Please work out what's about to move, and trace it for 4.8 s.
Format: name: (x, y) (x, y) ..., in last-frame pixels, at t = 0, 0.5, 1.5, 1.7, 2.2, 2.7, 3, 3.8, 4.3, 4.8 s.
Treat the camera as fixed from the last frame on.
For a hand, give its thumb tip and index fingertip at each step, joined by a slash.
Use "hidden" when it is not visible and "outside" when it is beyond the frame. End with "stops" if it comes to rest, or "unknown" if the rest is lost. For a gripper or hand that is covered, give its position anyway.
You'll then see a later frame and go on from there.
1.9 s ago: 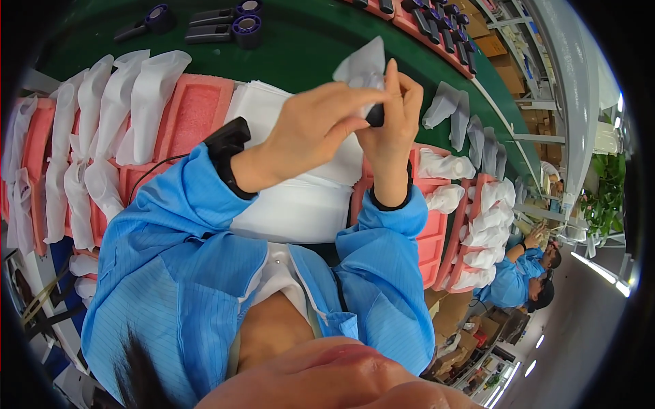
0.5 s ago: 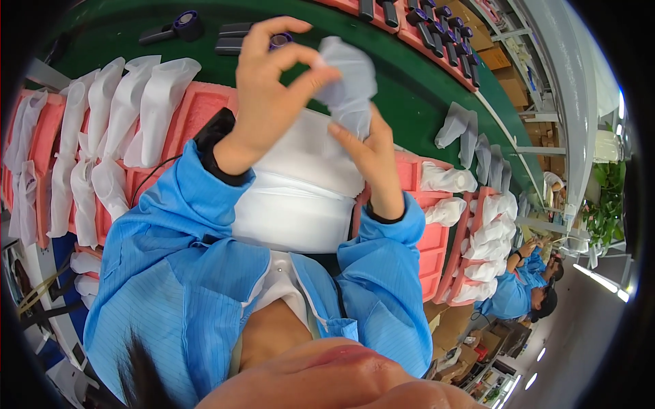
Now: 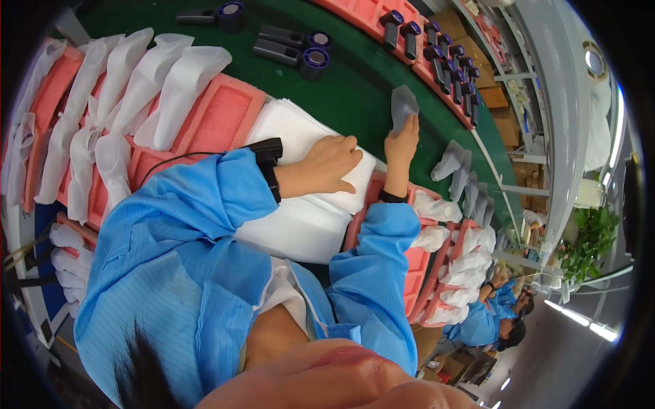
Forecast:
gray and purple handheld fan: (403, 110) (422, 124) stops
gray and purple handheld fan: (294, 57) (293, 59) (419, 164) (427, 160) (435, 170) (423, 164) (431, 151) (416, 137) (394, 139) (413, 140)
translucent white sleeve bag: (403, 108) (422, 124) stops
translucent white sleeve bag: hidden hidden (353, 131) (356, 128) (363, 132) (353, 130) (363, 103) (347, 65) (363, 108) (390, 120)
left hand: (355, 179)/(352, 164) (350, 171)/(350, 165) (367, 119)/(361, 119) (364, 116)/(358, 116) (366, 117)/(361, 119) (362, 114)/(359, 113) (361, 101)/(358, 100) (355, 85)/(354, 74) (362, 120)/(371, 113) (364, 145)/(393, 126)
right hand: (391, 127)/(410, 112) (310, 81)/(328, 63) (417, 176)/(443, 155) (426, 174)/(453, 158) (435, 176)/(461, 167) (417, 175)/(447, 161) (418, 168)/(449, 158) (383, 149)/(427, 138) (349, 135)/(381, 103) (364, 126)/(403, 115)

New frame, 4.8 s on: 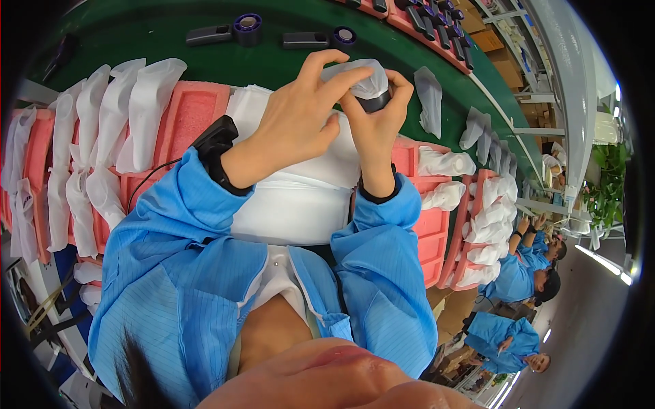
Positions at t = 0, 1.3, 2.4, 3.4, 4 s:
gray and purple handheld fan: (366, 90) (344, 71) hidden (440, 101) (440, 101)
gray and purple handheld fan: (321, 40) hidden (361, 54) (372, 98) (349, 107)
translucent white sleeve bag: (358, 78) (339, 67) hidden (435, 100) (435, 100)
left hand: (338, 112)/(362, 84) (311, 58)/(300, 43) (347, 150)/(342, 142) (323, 67)/(325, 69) (338, 107)/(358, 81)
right hand: (337, 93)/(376, 71) (352, 96)/(363, 83) (372, 67)/(394, 44) (368, 114)/(394, 83) (333, 109)/(342, 62)

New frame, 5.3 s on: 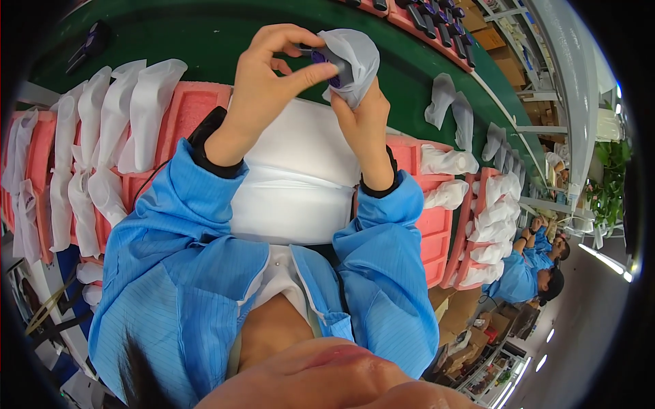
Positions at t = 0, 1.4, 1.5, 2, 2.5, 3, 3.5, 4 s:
gray and purple handheld fan: (346, 70) (432, 102) stops
gray and purple handheld fan: hidden (330, 57) (327, 59) (430, 104) (373, 98) (338, 101) (355, 103) (351, 91)
translucent white sleeve bag: (353, 63) (432, 102) stops
translucent white sleeve bag: hidden hidden hidden (336, 134) (329, 87) (323, 76) (340, 76) (344, 78)
left hand: (332, 77)/(323, 46) (345, 158)/(342, 143) (345, 158)/(342, 145) (344, 121)/(339, 116) (331, 73)/(329, 71) (322, 65)/(325, 55) (342, 103)/(353, 96) (336, 100)/(350, 73)
right hand: (332, 96)/(342, 72) (335, 71)/(360, 49) (333, 75)/(355, 54) (439, 125)/(459, 93) (361, 120)/(383, 74) (328, 118)/(336, 65) (334, 105)/(354, 55) (323, 99)/(362, 69)

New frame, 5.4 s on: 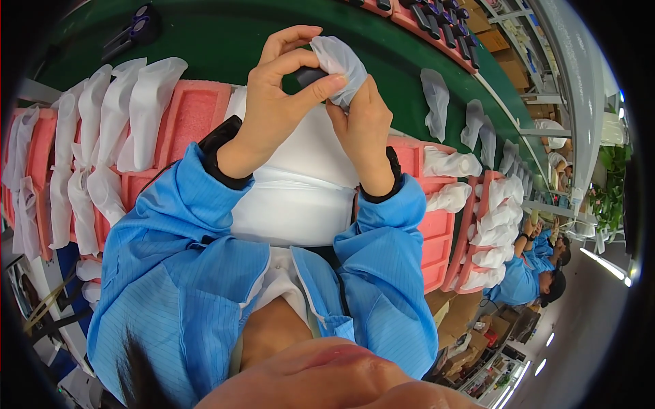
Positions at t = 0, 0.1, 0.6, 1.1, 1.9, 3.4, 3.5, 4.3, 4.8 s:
gray and purple handheld fan: (334, 75) (341, 73) (354, 68) (327, 88) (389, 79) stops
gray and purple handheld fan: (130, 40) (130, 40) (130, 40) (130, 40) (130, 40) (130, 40) (130, 40) (130, 40) (186, 35)
translucent white sleeve bag: (341, 70) (344, 67) (354, 63) (322, 85) (389, 78) stops
left hand: (341, 88)/(331, 70) (340, 90)/(330, 75) (332, 77)/(317, 69) (293, 40)/(290, 44) (340, 155)/(335, 141) (336, 159)/(331, 145) (336, 159)/(331, 145) (342, 150)/(336, 138) (357, 144)/(363, 125)
right hand: (334, 99)/(348, 72) (336, 99)/(351, 73) (337, 92)/(355, 74) (341, 115)/(349, 100) (434, 223)/(432, 213) (501, 268)/(506, 257) (497, 276)/(503, 265) (371, 122)/(363, 106) (213, 45)/(234, 16)

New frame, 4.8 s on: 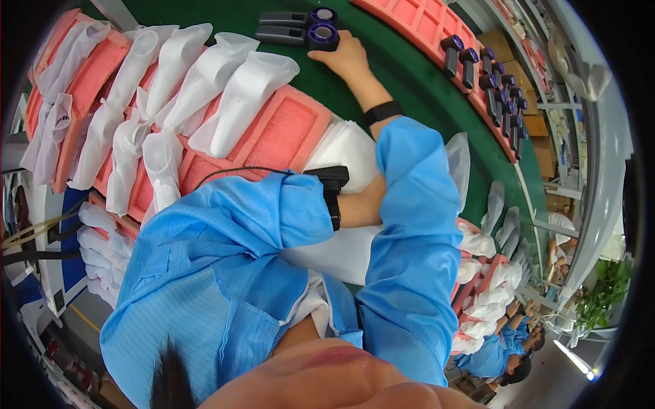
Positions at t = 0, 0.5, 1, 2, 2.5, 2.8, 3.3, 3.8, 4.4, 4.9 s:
gray and purple handheld fan: (299, 37) (358, 81) (487, 205) (485, 194) (450, 171) (449, 162) (441, 180) (433, 170) (441, 144) (436, 136)
translucent white sleeve bag: hidden hidden (397, 187) (410, 161) (420, 123) (427, 109) (435, 144) (429, 158) (449, 141) (444, 139)
left hand: (410, 206)/(420, 191) (402, 206)/(404, 198) (415, 180)/(411, 174) (426, 144)/(420, 141) (420, 118)/(419, 118) (421, 134)/(419, 126) (429, 196)/(438, 189) (423, 176)/(458, 152) (437, 152)/(435, 113) (428, 160)/(429, 149)
right hand: (310, 55)/(338, 35) (374, 100)/(393, 65) (487, 221)/(514, 200) (480, 210)/(517, 209) (450, 186)/(481, 177) (444, 180)/(475, 169) (423, 172)/(455, 148) (414, 176)/(454, 154) (417, 161)/(438, 148) (413, 161)/(432, 148)

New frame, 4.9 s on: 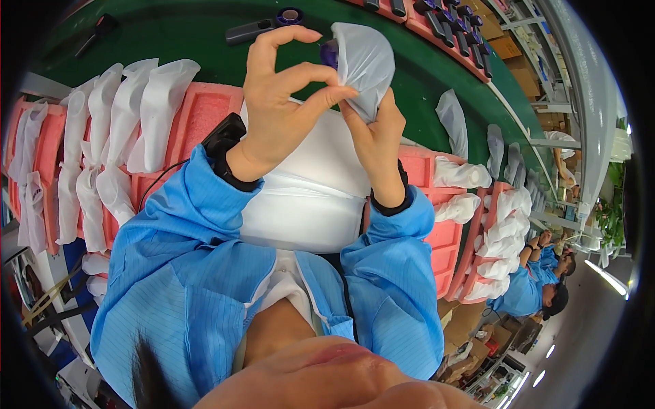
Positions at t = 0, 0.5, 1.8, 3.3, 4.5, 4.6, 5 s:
gray and purple handheld fan: (359, 70) (388, 71) (436, 103) stops
gray and purple handheld fan: (264, 27) (264, 27) (346, 56) (377, 99) (382, 104) (363, 102) (338, 105)
translucent white sleeve bag: (363, 67) (385, 69) (436, 103) stops
translucent white sleeve bag: hidden hidden hidden (326, 73) (371, 91) (357, 90) (352, 86)
left hand: (343, 93)/(334, 80) (350, 110)/(343, 98) (358, 151)/(355, 144) (343, 72)/(336, 69) (355, 128)/(377, 102) (349, 119)/(373, 89) (349, 129)/(360, 73)
right hand: (344, 104)/(360, 84) (386, 98)/(397, 86) (379, 66)/(400, 40) (378, 109)/(421, 89) (355, 103)/(394, 80) (345, 110)/(382, 84) (334, 121)/(356, 84)

